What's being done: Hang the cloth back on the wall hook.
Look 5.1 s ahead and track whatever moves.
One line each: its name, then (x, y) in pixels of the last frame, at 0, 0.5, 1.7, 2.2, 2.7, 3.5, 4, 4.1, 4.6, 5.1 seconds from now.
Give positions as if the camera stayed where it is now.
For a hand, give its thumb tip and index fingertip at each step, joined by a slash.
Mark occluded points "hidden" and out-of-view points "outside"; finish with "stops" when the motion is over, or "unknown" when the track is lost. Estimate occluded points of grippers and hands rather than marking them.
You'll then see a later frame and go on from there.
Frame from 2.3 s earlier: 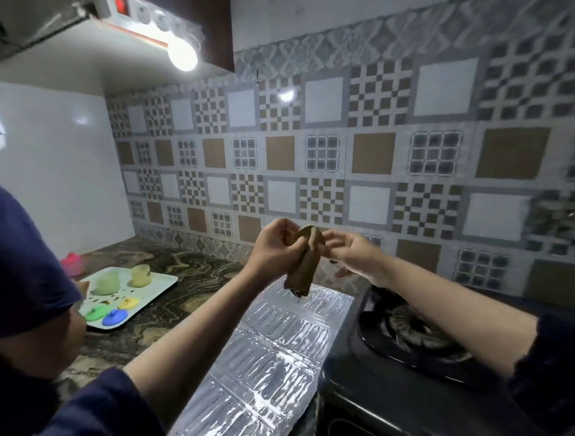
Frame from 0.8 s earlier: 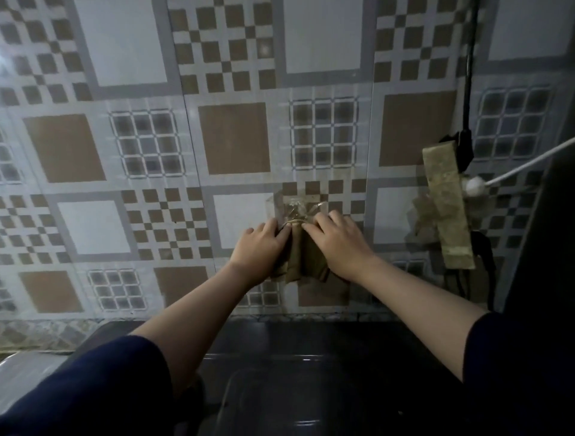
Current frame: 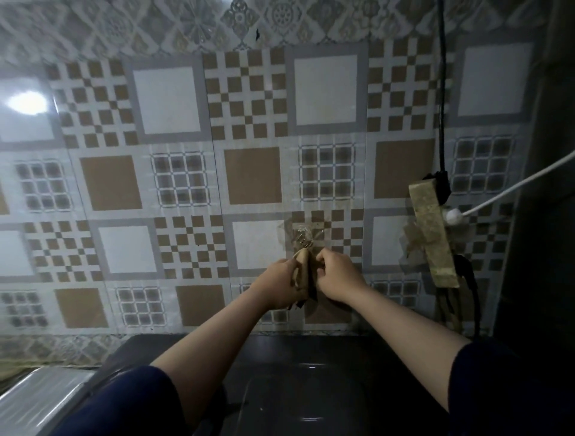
brown cloth: (304, 274) hidden hidden (303, 355) (298, 355) (307, 318) (307, 276) (309, 271) (305, 265) (303, 266)
left hand: (309, 284)/(305, 272) (295, 291)/(295, 279) (282, 335)/(292, 335) (295, 347)/(300, 347) (293, 344)/(304, 352) (303, 301)/(299, 302) (296, 257)/(302, 247) (296, 262)/(304, 247) (294, 261)/(298, 246) (286, 267)/(294, 247)
right hand: (317, 270)/(313, 261) (315, 286)/(310, 281) (331, 341)/(320, 344) (326, 354)/(318, 361) (330, 352)/(321, 361) (328, 297)/(313, 300) (321, 256)/(323, 253) (324, 249)/(324, 250) (309, 250)/(311, 248) (314, 257)/(313, 247)

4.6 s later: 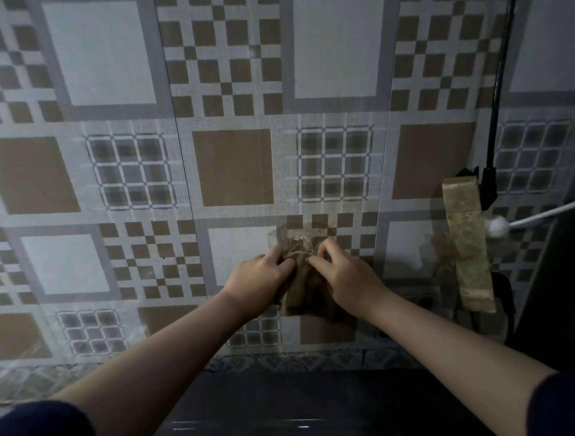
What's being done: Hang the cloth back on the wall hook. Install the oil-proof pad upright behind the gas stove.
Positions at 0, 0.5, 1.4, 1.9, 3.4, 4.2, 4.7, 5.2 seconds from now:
brown cloth: (305, 286) (302, 289) (315, 309) (310, 313) (304, 318) (287, 355) outside outside
left hand: (290, 280)/(294, 259) (279, 287)/(289, 261) (315, 300)/(319, 269) (314, 300)/(315, 291) (292, 293)/(299, 275) (269, 328)/(253, 289) outside unknown
right hand: (310, 269)/(311, 262) (316, 276)/(315, 262) (329, 260)/(322, 259) (309, 276)/(299, 264) (318, 278)/(306, 268) (306, 316)/(298, 308) outside outside

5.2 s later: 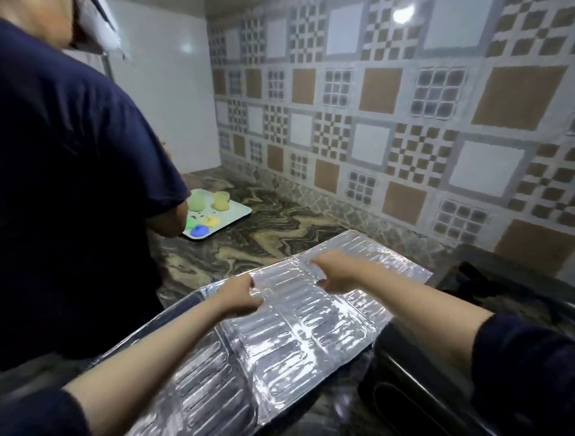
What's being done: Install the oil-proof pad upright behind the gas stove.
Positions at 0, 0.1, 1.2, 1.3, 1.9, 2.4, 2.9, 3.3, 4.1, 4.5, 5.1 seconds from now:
folding silver foil oil-proof pad: (283, 337) (283, 337) (273, 344) (272, 330) (302, 203) (402, 177) (494, 209) (526, 235) (543, 253) (548, 256) (552, 255)
left hand: (263, 296)/(253, 286) (244, 300)/(232, 291) (202, 317)/(179, 294) (191, 307)/(173, 293) (192, 190)/(187, 201) (372, 184)/(367, 149) (442, 185)/(449, 164) (461, 195)/(468, 184) (473, 197)/(475, 197) (487, 196)/(491, 196) (484, 201)/(487, 210)
right hand: (318, 281)/(314, 263) (301, 282)/(297, 264) (274, 262)/(273, 243) (276, 253)/(282, 234) (346, 127)/(352, 127) (518, 140)/(520, 144) outside outside outside outside outside

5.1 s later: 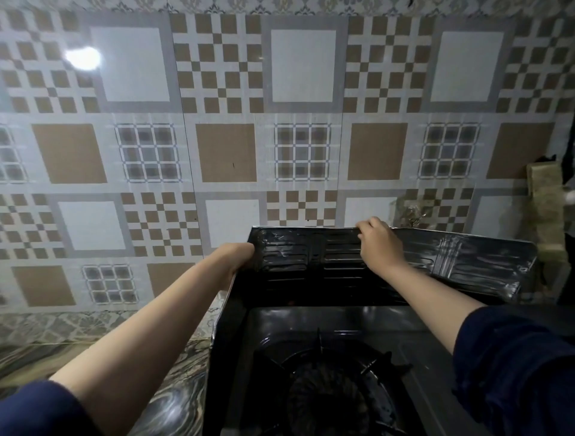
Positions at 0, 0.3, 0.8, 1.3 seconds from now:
folding silver foil oil-proof pad: (316, 267) (316, 267) (328, 267) (322, 266)
left hand: (250, 264)/(257, 271) (239, 285)/(240, 297) (227, 326)/(231, 328) (221, 312)/(223, 313)
right hand: (370, 237)/(363, 232) (334, 245)/(334, 221) (225, 254)/(237, 250) (214, 250)/(231, 247)

